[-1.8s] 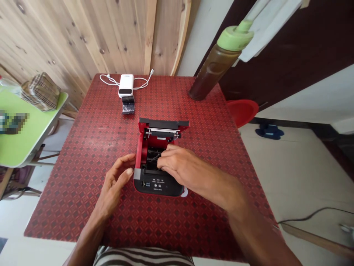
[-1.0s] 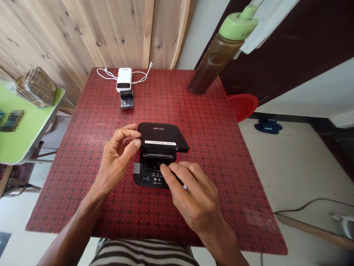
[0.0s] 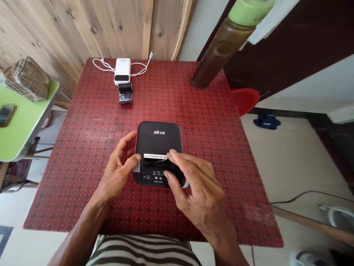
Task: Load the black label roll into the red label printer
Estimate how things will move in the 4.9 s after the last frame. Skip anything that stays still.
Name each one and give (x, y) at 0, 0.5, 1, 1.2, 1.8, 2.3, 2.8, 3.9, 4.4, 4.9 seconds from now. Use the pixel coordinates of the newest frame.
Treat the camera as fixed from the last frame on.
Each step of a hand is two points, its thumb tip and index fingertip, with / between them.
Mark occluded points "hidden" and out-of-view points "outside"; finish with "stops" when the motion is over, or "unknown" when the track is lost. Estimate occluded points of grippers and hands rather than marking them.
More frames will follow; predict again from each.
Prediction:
black label roll: hidden hidden hidden (157, 149) (157, 149) (154, 147) (161, 145) (184, 144) (183, 138) (183, 138)
black label roll: (186, 183) (186, 183) (186, 183) (186, 183) (186, 183) (186, 183) (186, 183) (186, 183) (185, 183) (220, 193)
left hand: (144, 152)/(140, 133) (138, 163)/(136, 142) (140, 162)/(137, 141) (140, 162)/(137, 141) (140, 162)/(137, 142) (140, 163)/(137, 143) stops
right hand: (169, 169)/(167, 153) (186, 180)/(187, 166) (185, 179)/(188, 165) (185, 179)/(188, 165) (175, 144)/(166, 140) (157, 146)/(155, 145) (164, 147)/(160, 143) (179, 149)/(179, 134) (179, 187)/(180, 176) (205, 195)/(203, 178)

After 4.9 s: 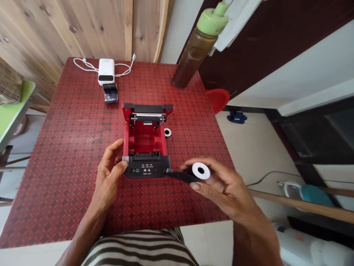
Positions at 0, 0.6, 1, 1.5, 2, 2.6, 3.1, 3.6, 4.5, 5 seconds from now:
black label roll: (198, 173) (141, 143) (141, 144) (140, 144) (140, 144) (139, 143) (143, 142) (144, 145) (145, 147) hidden
left hand: (126, 158)/(123, 141) (127, 158)/(125, 141) (128, 158)/(126, 141) (129, 158)/(126, 142) (128, 158)/(125, 141) (127, 157)/(122, 140) (138, 144)/(140, 145) (136, 150)/(139, 154) (135, 114)/(132, 111) (136, 147)/(129, 130)
right hand: (188, 179)/(186, 165) (153, 145)/(143, 146) (147, 141)/(142, 143) (147, 143)/(140, 151) (144, 153)/(141, 159) (143, 144)/(144, 155) (146, 142)/(142, 148) (151, 149)/(149, 161) (157, 157)/(147, 159) (155, 158)/(148, 160)

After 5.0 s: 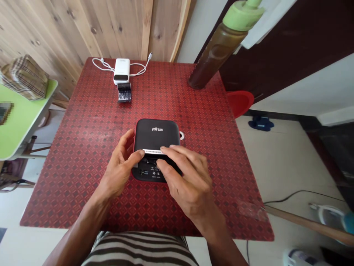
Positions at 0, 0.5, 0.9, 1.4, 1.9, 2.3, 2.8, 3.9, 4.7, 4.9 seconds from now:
black label roll: (181, 136) (181, 136) (181, 136) (181, 136) (181, 136) (181, 136) (181, 136) (181, 136) (181, 138) (196, 136)
black label roll: hidden hidden hidden hidden hidden (155, 147) (150, 144) (183, 172) stops
left hand: (146, 148)/(140, 130) (145, 149)/(139, 132) (135, 158)/(134, 140) stops
right hand: (165, 162)/(158, 163) (159, 165)/(158, 155) (179, 180)/(184, 159) (167, 182)/(174, 158) (166, 182)/(172, 159) (182, 180)/(185, 156) (153, 141)/(148, 146) (178, 173)/(178, 167) (176, 142)/(176, 132) (188, 140)/(190, 133)

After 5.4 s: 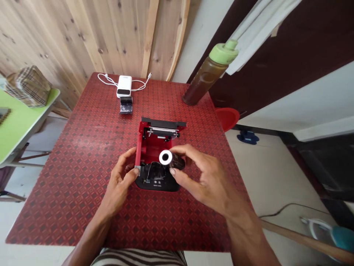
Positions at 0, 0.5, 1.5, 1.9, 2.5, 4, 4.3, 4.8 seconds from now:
black label roll: (171, 159) (180, 156) (153, 155) (154, 153) (152, 155) hidden hidden hidden
left hand: (139, 165)/(138, 149) (139, 165)/(138, 149) (139, 165)/(139, 149) (140, 166)/(139, 150) (141, 165)/(140, 150) (145, 158)/(140, 140) (146, 159)/(141, 142) (138, 164)/(137, 148)
right hand: (174, 167)/(169, 157) (183, 160)/(168, 147) (155, 155)/(149, 155) (156, 152)/(149, 150) (159, 163)/(148, 160) (167, 176)/(161, 176) (164, 176)/(160, 173) (180, 182)/(180, 169)

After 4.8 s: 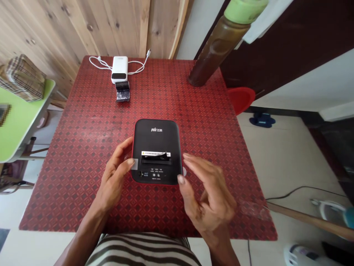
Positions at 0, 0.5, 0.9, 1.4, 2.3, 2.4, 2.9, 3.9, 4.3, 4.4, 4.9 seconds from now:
black label roll: hidden hidden hidden (154, 145) (149, 141) (149, 143) (153, 144) (180, 139) (180, 136) stops
right hand: (181, 175)/(179, 162) (179, 180)/(182, 166) (178, 180)/(184, 164) (185, 166)/(182, 151) (151, 140)/(144, 137) (151, 140)/(145, 136) (154, 144)/(150, 143) (175, 141)/(173, 130) (175, 143)/(176, 127) (176, 144)/(176, 126) (180, 177)/(179, 165)

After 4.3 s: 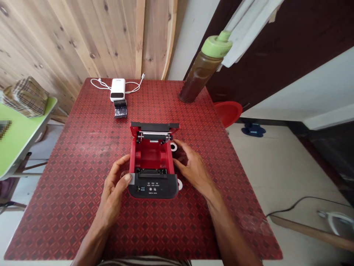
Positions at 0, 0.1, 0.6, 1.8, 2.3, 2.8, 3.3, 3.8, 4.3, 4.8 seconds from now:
black label roll: (180, 185) (180, 185) (179, 185) (156, 159) (150, 159) (147, 159) stops
left hand: (128, 172)/(130, 156) (129, 172)/(130, 156) (128, 171)/(130, 156) (142, 179)/(143, 179) (134, 172)/(137, 165) (124, 167)/(126, 160) (124, 167)/(126, 160) (124, 166)/(126, 160) (125, 166)/(126, 160) (127, 165)/(129, 158)
right hand: (171, 156)/(170, 140) (171, 156)/(171, 139) (177, 191)/(175, 178) (159, 162)/(153, 157) (155, 157)/(150, 158) (152, 160)/(147, 164) (146, 168)/(150, 182) (151, 165)/(147, 177) (148, 166)/(151, 178) (151, 161)/(149, 175)

